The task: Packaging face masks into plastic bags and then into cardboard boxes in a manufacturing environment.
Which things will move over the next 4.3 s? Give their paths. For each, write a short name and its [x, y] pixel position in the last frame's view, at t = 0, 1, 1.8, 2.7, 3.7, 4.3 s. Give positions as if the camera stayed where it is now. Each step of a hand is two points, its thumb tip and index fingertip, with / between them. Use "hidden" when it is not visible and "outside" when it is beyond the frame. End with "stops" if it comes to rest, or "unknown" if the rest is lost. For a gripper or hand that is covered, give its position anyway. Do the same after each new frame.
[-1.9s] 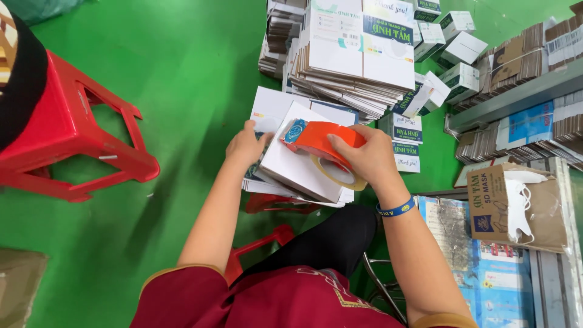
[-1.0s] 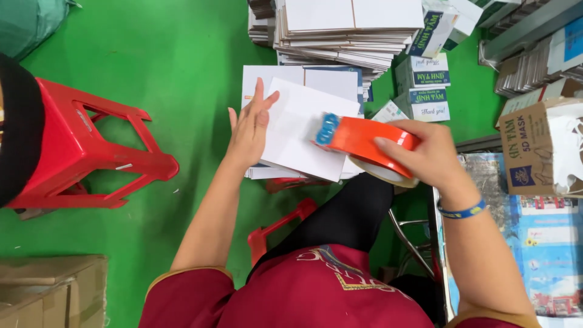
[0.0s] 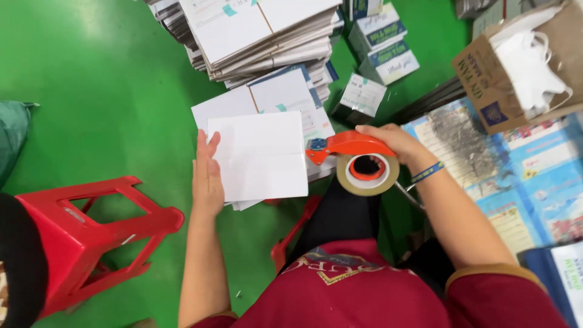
orange tape dispenser: [357, 155] [405, 152] [371, 164] [353, 143] [374, 149] [324, 85]
white cardboard box with brown interior: [258, 157] [233, 147] [253, 147] stops
left hand: [211, 160]/[200, 134] [192, 163]/[171, 138] [290, 157]/[294, 159] [190, 139]/[196, 148] [265, 161]/[245, 125] [267, 160]/[247, 126]
right hand: [362, 128]/[363, 147] [434, 141]/[421, 142] [404, 157]/[398, 154] [371, 129]/[374, 133] [387, 141]/[396, 136] [323, 99]/[338, 98]

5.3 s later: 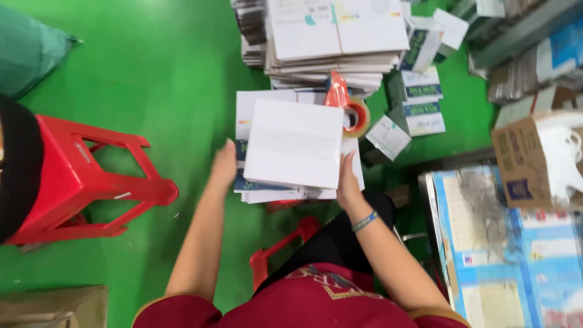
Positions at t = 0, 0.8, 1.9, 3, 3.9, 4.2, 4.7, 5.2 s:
white cardboard box with brown interior: [294, 144] [296, 122] [333, 186] stops
stack of white face masks: hidden hidden outside outside outside [578, 304] outside outside
left hand: [242, 139]/[246, 142] [252, 142]/[241, 116] [409, 208]/[423, 194] outside [510, 271]/[550, 252] [495, 263]/[525, 249] [499, 310]/[520, 302] [470, 322]/[495, 309]
right hand: [353, 153]/[332, 149] [344, 119]/[351, 96] outside outside [535, 282]/[552, 276] [512, 267]/[526, 260] [478, 310]/[500, 297] [502, 319]/[507, 326]

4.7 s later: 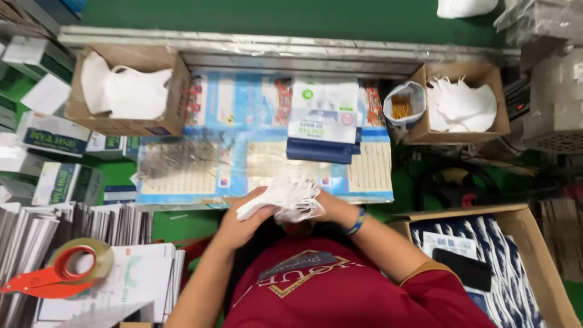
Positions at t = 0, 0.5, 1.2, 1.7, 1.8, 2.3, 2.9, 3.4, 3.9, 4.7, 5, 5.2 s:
stack of white face masks: [287, 199] [325, 213] [320, 198] [290, 204] [290, 211] hidden hidden hidden hidden hidden hidden hidden
white and blue plastic mask bag: [322, 120] [322, 120] [336, 131] [340, 173] [329, 168] [323, 211] [333, 258] [292, 221] [217, 119] [232, 141] stops
stack of white face masks: [466, 7] [466, 7] [466, 7] [466, 7] [466, 7] [466, 7] [466, 7] [466, 7] [466, 7] outside outside outside
left hand: [270, 214]/[271, 189] [313, 203]/[313, 169] [313, 179]/[322, 172] [293, 183]/[289, 176] [296, 189]/[290, 182] [311, 217]/[320, 204] [315, 241]/[311, 221] [277, 186]/[280, 183] [252, 162]/[246, 142] outside outside outside
right hand: [285, 213]/[277, 191] [318, 170]/[324, 167] [338, 147]/[328, 143] [314, 182]/[310, 166] [305, 192]/[304, 168] [302, 244]/[288, 231] [332, 236]/[332, 233] [333, 181]/[329, 181] outside outside outside outside

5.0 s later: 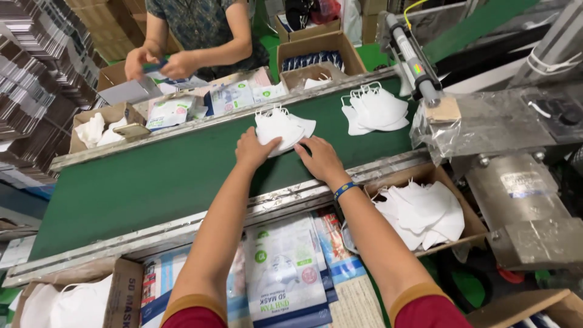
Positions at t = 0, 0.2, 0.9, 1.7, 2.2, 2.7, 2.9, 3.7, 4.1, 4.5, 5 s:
stack of white face masks: [282, 129] [281, 122] outside outside outside outside outside outside outside outside outside
white and blue plastic mask bag: [285, 272] [285, 272] [285, 272] [285, 272] [285, 272] [241, 266] [256, 276] [250, 276] [245, 278] outside outside
left hand: [280, 141]/[251, 130] [284, 139]/[260, 132] outside/[186, 317] outside outside outside outside outside/[237, 322] outside outside outside
right hand: [296, 147]/[301, 142] [296, 142]/[296, 144] outside outside outside [207, 308]/[205, 304] outside/[238, 326] [242, 308]/[247, 305] [211, 315]/[201, 315] outside outside

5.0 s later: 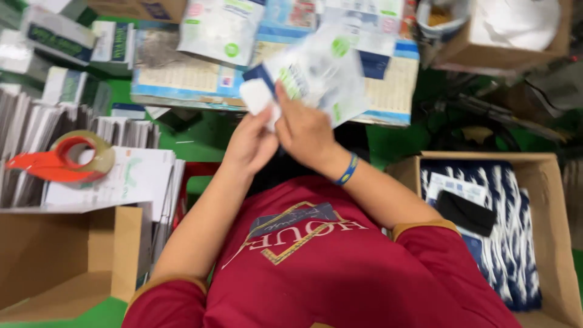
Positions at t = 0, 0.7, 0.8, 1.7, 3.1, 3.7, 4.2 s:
white and blue plastic mask bag: [312, 77] [315, 185] [320, 181] [346, 148] [344, 120] [274, 44] [238, 4]
left hand: [267, 112]/[276, 96] [298, 200]/[299, 193] [298, 200]/[299, 194] [315, 150]/[317, 125] [281, 113]/[278, 113] [240, 45]/[227, 14] [241, 65]/[238, 41]
right hand: [274, 129]/[271, 97] [321, 215]/[299, 174] [326, 205]/[310, 172] [349, 148]/[346, 141] [368, 113]/[367, 102] [421, 102]/[405, 99] [392, 103]/[380, 104]

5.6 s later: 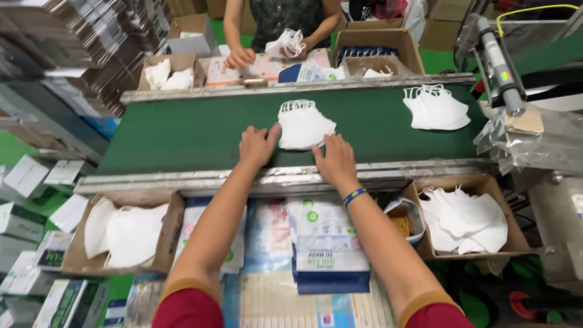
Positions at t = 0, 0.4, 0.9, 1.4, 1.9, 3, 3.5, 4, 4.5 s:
stack of white face masks: [304, 126] [297, 164] outside outside outside outside outside outside outside
white and blue plastic mask bag: [328, 246] [328, 246] [328, 246] [328, 246] [328, 246] [325, 314] [329, 323] outside outside
left hand: [280, 130]/[269, 133] [297, 169]/[282, 145] outside/[230, 318] outside outside outside outside outside outside
right hand: [314, 148]/[326, 136] [320, 167]/[330, 155] outside outside outside outside outside outside outside

